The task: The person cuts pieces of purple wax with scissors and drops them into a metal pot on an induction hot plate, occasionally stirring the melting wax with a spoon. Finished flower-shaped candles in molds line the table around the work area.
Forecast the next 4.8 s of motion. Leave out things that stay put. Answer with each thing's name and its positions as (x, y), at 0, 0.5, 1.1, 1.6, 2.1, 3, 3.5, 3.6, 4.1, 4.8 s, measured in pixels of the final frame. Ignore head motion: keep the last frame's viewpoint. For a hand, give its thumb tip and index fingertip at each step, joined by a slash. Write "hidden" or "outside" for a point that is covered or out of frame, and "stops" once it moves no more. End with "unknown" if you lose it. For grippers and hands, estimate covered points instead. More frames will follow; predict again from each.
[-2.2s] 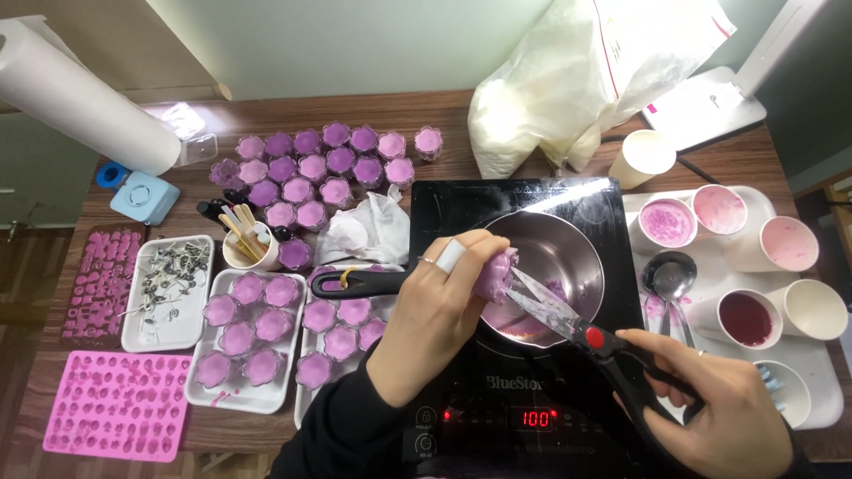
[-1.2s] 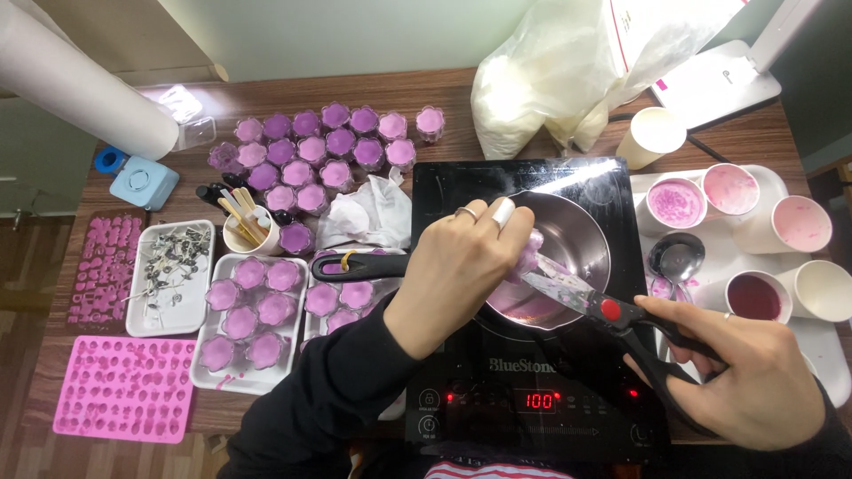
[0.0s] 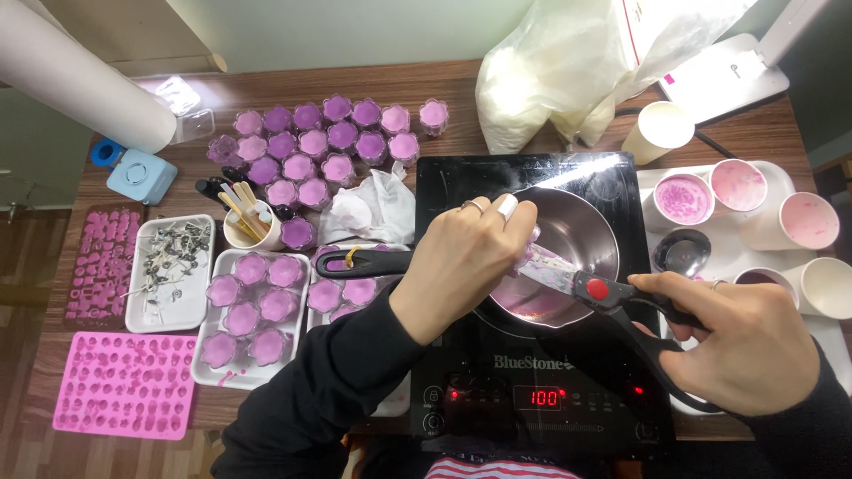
black-handled scissors with red pivot: (603, 291) (597, 287) (597, 289) (599, 288) (597, 290) (615, 312) (653, 300) (656, 303) (620, 283) (610, 281)
flower-shaped glass cup with purple wax: (527, 247) (525, 249) (527, 257) (531, 254) (529, 256) (540, 270) (504, 238) (500, 242) (517, 243) (529, 253)
left hand: (508, 233)/(506, 229) (505, 228)/(502, 231) (511, 238)/(507, 238) (508, 235)/(506, 237) (506, 235)/(505, 234) (527, 237)/(524, 242) (494, 245)/(501, 205) (505, 252)/(499, 212) (485, 241)/(511, 210) (499, 252)/(517, 231)
right hand: (634, 332)/(638, 285) (629, 321)/(629, 280) (630, 322)/(630, 282) (635, 317)/(633, 285) (635, 325)/(632, 294) (670, 356)/(659, 315) (705, 345)/(695, 300) (707, 355)/(693, 298) (654, 326)/(669, 281) (639, 307)/(656, 272)

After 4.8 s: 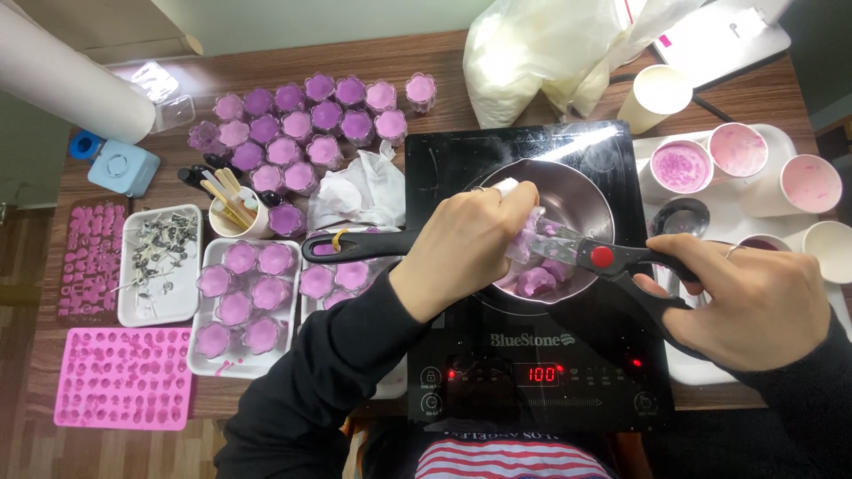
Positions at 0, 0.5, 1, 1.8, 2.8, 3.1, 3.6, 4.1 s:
black-handled scissors with red pivot: (608, 259) (604, 261) (602, 260) (628, 251) (610, 247) (604, 251) (614, 248) (625, 273)
flower-shaped glass cup with purple wax: (524, 234) (518, 230) (513, 231) (514, 213) (529, 222) (530, 217) (532, 206) (541, 229)
left hand: (494, 234)/(511, 211) (518, 240)/(518, 214) (506, 249)/(508, 227) (481, 200)/(497, 188) (499, 199)/(512, 194) (500, 189)/(512, 187) (518, 172)/(509, 179) (525, 196)/(518, 200)
right hand: (638, 285)/(656, 249) (643, 282)/(655, 247) (667, 281)/(659, 240) (667, 289)/(683, 234) (654, 271)/(664, 238) (664, 276)/(656, 239) (649, 278)/(660, 248) (663, 302)/(673, 269)

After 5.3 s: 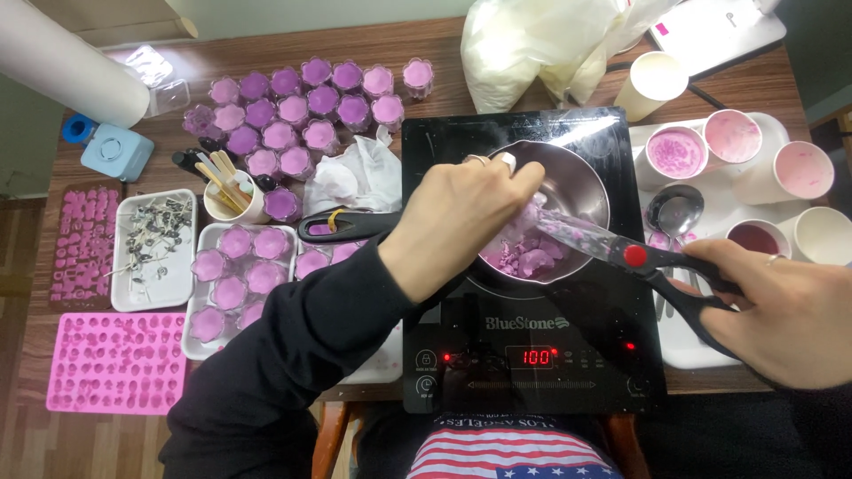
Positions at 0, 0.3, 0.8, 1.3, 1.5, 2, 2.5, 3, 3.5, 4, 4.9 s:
black-handled scissors with red pivot: (640, 258) (622, 253) (614, 256) (629, 269) (633, 269) (637, 271) (638, 268) (624, 268) (618, 262) (609, 278) (614, 285)
flower-shaped glass cup with purple wax: (526, 214) (535, 218) hidden hidden hidden (554, 216) (545, 216) (522, 220) (496, 249) (494, 298) (456, 294)
left hand: (510, 185)/(505, 180) (514, 192)/(513, 191) (531, 201)/(521, 206) (543, 205)/(530, 211) (536, 198)/(529, 202) (529, 181)/(524, 187) (515, 191)/(517, 188) (495, 196)/(500, 190) (512, 271)/(496, 213) (516, 328)/(504, 259) (462, 312)/(456, 272)
right hand: (693, 299)/(686, 251) (661, 286)/(673, 244) (667, 302)/(669, 261) (684, 319)/(683, 272) (700, 319)/(690, 276) (679, 309)/(687, 272) (649, 323)/(684, 285) (652, 317)/(686, 278) (638, 314)/(671, 271) (627, 338)/(653, 315) (630, 333)/(659, 324)

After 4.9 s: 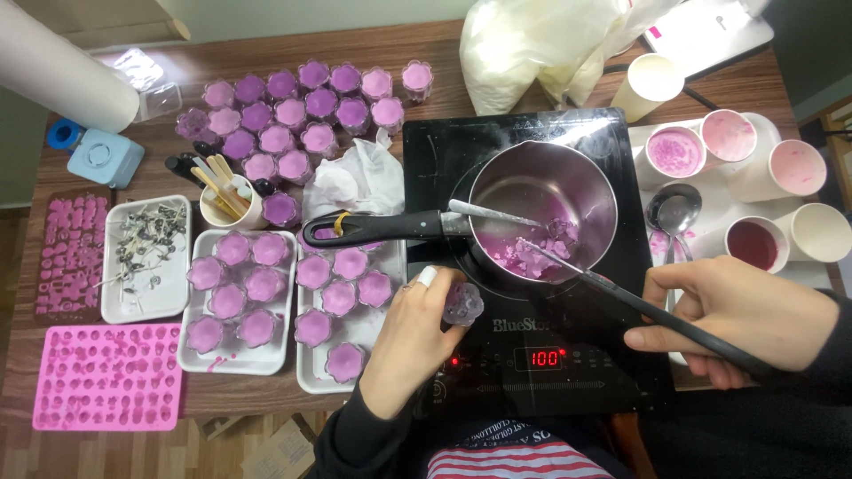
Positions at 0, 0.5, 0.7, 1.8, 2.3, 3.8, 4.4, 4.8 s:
black-handled scissors with red pivot: (615, 291) (610, 290) (601, 294) (570, 289) (543, 299) (504, 293) (506, 289) (505, 284)
long thin metal spoon: (503, 217) (503, 217) (503, 217) (503, 217) (503, 217) (540, 195) (636, 224) (618, 232)
left hand: (465, 320)/(458, 281) (478, 326)/(455, 265) (525, 349)/(524, 290) (581, 395)/(609, 364) (529, 388)/(546, 351) (458, 359)/(478, 359) (466, 359)/(482, 354) (469, 355)/(483, 349)
right hand: (632, 339)/(660, 329) (623, 333)/(628, 309) (608, 330)/(614, 311) (629, 318)/(589, 324) (598, 371)/(565, 366) (555, 214)/(561, 203) (704, 229)/(680, 219) (701, 247)/(679, 235)

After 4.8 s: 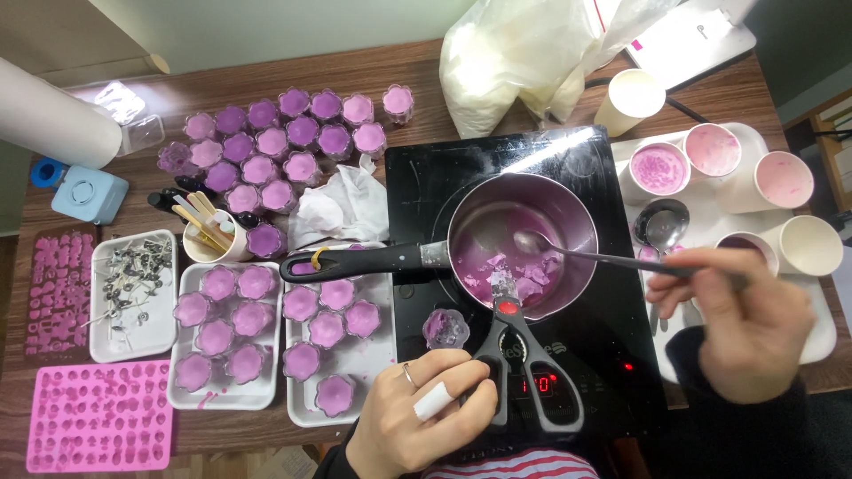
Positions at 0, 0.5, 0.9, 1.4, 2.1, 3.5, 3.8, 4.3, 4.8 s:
black-handled scissors with red pivot: (509, 315) (509, 316) (515, 311) (531, 300) (735, 328) (788, 312) (811, 316) (677, 317) (620, 270)
long thin metal spoon: (623, 262) (601, 271) (614, 261) (585, 276) (771, 319) (693, 279) (680, 260) stops
left hand: (474, 390)/(488, 385) (480, 390)/(492, 386) (488, 388)/(500, 383) (508, 394)/(521, 386) (682, 414)/(723, 440) (753, 408)/(775, 388) (770, 415)/(787, 408) (665, 438)/(683, 445) (496, 374)/(426, 317)
right hand: (709, 268)/(685, 256) (634, 281)/(623, 270) (697, 279)/(671, 275) (646, 321)/(639, 302) outside/(848, 390) (710, 330)/(715, 316) (774, 411)/(716, 361) (728, 426)/(631, 388) (642, 374)/(603, 349)

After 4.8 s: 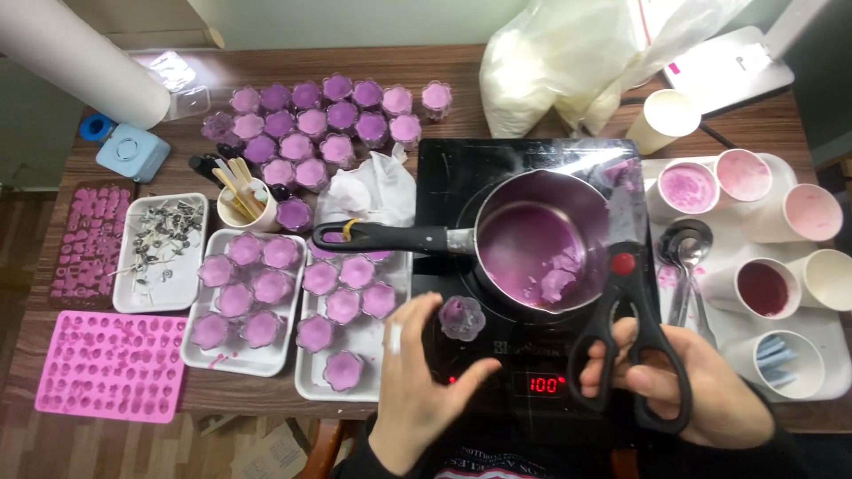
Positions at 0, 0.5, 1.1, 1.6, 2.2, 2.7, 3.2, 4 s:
black-handled scissors with red pivot: (623, 274) (640, 262) (646, 278) (631, 282) (640, 288) (630, 286) stops
flower-shaped glass cup with purple wax: (461, 318) (448, 324) (497, 220) (502, 215) (502, 203) (516, 220) (532, 222) (524, 231)
left hand: (493, 362)/(431, 297) (472, 342)/(442, 298) (518, 258)/(507, 189) (523, 240)/(514, 194) (513, 217)/(510, 182) (531, 226)/(533, 197) (547, 245)/(552, 194) (542, 256)/(557, 206)
right hand: (635, 375)/(600, 351) (665, 355)/(645, 332) (683, 355)/(695, 328) (683, 338)/(698, 310) (670, 352)/(702, 329) (681, 342)/(713, 306) (674, 344)/(711, 306) (677, 337)/(713, 298)

